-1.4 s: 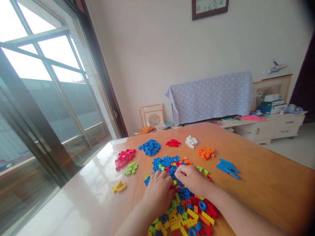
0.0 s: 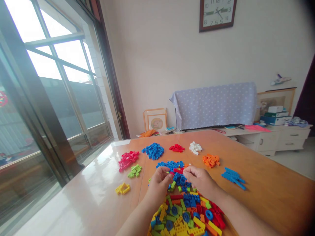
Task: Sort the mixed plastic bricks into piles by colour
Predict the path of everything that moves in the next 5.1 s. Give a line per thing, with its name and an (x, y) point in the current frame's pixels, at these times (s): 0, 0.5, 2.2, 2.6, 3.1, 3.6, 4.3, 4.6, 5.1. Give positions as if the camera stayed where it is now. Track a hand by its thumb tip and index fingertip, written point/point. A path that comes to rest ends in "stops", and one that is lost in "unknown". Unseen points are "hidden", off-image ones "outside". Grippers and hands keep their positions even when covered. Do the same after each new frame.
left hand: (174, 175)/(171, 173) (159, 171)/(160, 174) (158, 170)/(159, 175) (160, 173)/(161, 176) (161, 183)/(165, 182) (163, 184)/(166, 182) (162, 183)/(164, 181) (161, 183)/(164, 181) (168, 185)/(173, 181)
right hand: (185, 173)/(186, 179) (189, 167)/(189, 172) (183, 152)/(183, 156) (182, 169)/(183, 172) (184, 198)/(182, 201) (183, 177)/(183, 178) (187, 182)/(181, 181) (188, 177)/(183, 175) (185, 175)/(182, 176)

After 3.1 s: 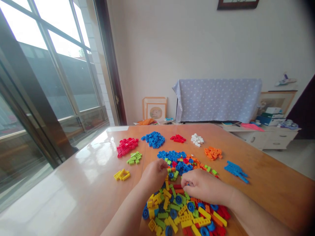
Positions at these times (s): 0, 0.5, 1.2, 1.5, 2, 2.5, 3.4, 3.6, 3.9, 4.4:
small orange brick: hidden hidden hidden hidden hidden (184, 169) (219, 149) (213, 150) hidden hidden
left hand: (164, 171)/(168, 170) (166, 172)/(170, 171) (164, 172)/(167, 170) (164, 171)/(166, 170) (171, 174)/(176, 171) stops
right hand: (189, 188)/(186, 191) (188, 167)/(187, 168) (191, 172)/(184, 171) (192, 167)/(186, 165) (189, 166)/(185, 166) (187, 170)/(183, 168) (220, 148)/(220, 148) (215, 152)/(215, 151) (216, 150)/(217, 147) (203, 155)/(202, 157)

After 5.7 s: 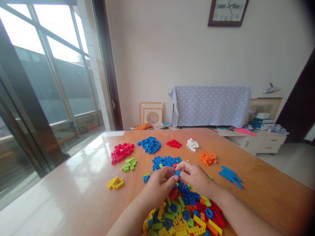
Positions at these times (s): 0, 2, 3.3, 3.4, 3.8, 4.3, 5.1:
small blue brick: (178, 173) (156, 147) hidden hidden hidden hidden hidden
small orange brick: hidden hidden hidden hidden (188, 175) (187, 176) (187, 168)
small blue brick: hidden hidden hidden hidden (156, 171) (159, 174) (163, 173)
left hand: (178, 178)/(178, 175) (147, 162)/(149, 163) (159, 165)/(158, 166) (160, 166)/(159, 167) (162, 169)/(162, 170) (163, 172)/(164, 172) (168, 173)/(169, 174)
right hand: (179, 173)/(177, 173) (156, 141)/(157, 142) (196, 176)/(195, 175) (195, 176)/(194, 176) (190, 173)/(195, 174) (188, 173)/(194, 175) (187, 170)/(188, 167)

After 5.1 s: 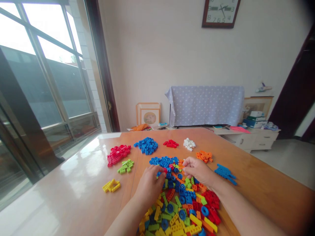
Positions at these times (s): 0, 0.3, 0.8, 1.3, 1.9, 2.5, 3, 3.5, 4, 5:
small orange brick: (183, 168) (194, 162) (208, 155) (208, 155) hidden hidden hidden hidden hidden hidden
thin orange brick: hidden hidden hidden hidden hidden (175, 176) (177, 177) (174, 176) (173, 175) (205, 155)
left hand: (164, 174)/(165, 175) (163, 172)/(164, 174) (161, 171)/(161, 174) (161, 171)/(162, 174) (162, 174)/(163, 175) (164, 175)/(165, 177) (165, 177)/(166, 177) (172, 184)/(175, 180) (170, 177)/(171, 179) (165, 173)/(166, 177)
right hand: (183, 169)/(184, 167) (187, 164)/(187, 164) (209, 153)/(209, 153) (210, 152)/(209, 150) (187, 177)/(186, 178) (180, 180)/(183, 181) (184, 181)/(182, 182) (179, 179)/(177, 180) (177, 179)/(176, 179) (207, 154)/(208, 154)

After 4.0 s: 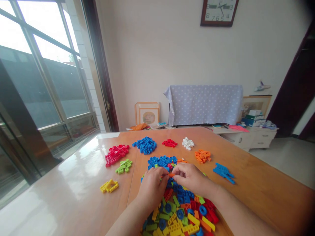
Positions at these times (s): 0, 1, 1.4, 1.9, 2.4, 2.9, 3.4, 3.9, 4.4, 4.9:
thin orange brick: (171, 175) (204, 154) hidden hidden hidden hidden hidden hidden hidden hidden
left hand: (168, 177)/(169, 179) (163, 172)/(163, 176) (161, 173)/(162, 176) (158, 175)/(158, 172) (159, 176)/(160, 175) (162, 176)/(162, 174) stops
right hand: (175, 178)/(174, 179) (206, 153)/(206, 153) (195, 156)/(196, 158) (193, 205)/(190, 191) (185, 176)/(185, 177) (186, 190)/(186, 188) (188, 181)/(188, 181) (190, 182)/(188, 182) (196, 190)/(193, 191) (194, 198)/(188, 200)

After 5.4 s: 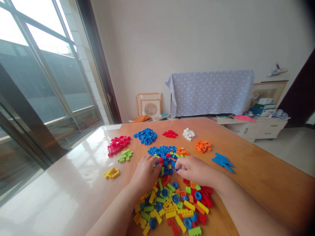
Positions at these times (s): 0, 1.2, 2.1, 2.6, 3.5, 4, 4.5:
heap of mixed plastic bricks: (172, 193) (169, 187) (171, 179) (171, 179) (171, 179) (171, 179) (176, 176)
left hand: (160, 164)/(162, 163) (147, 157)/(148, 156) (150, 159)/(151, 157) (156, 159)/(156, 158) (123, 155)/(122, 154) (145, 222)/(135, 176) (168, 223)/(153, 175)
right hand: (183, 173)/(179, 172) (171, 214)/(164, 178) (187, 144)/(184, 150) (196, 140)/(200, 152) (200, 139)/(201, 150) (197, 141)/(198, 152) (197, 142)/(197, 153)

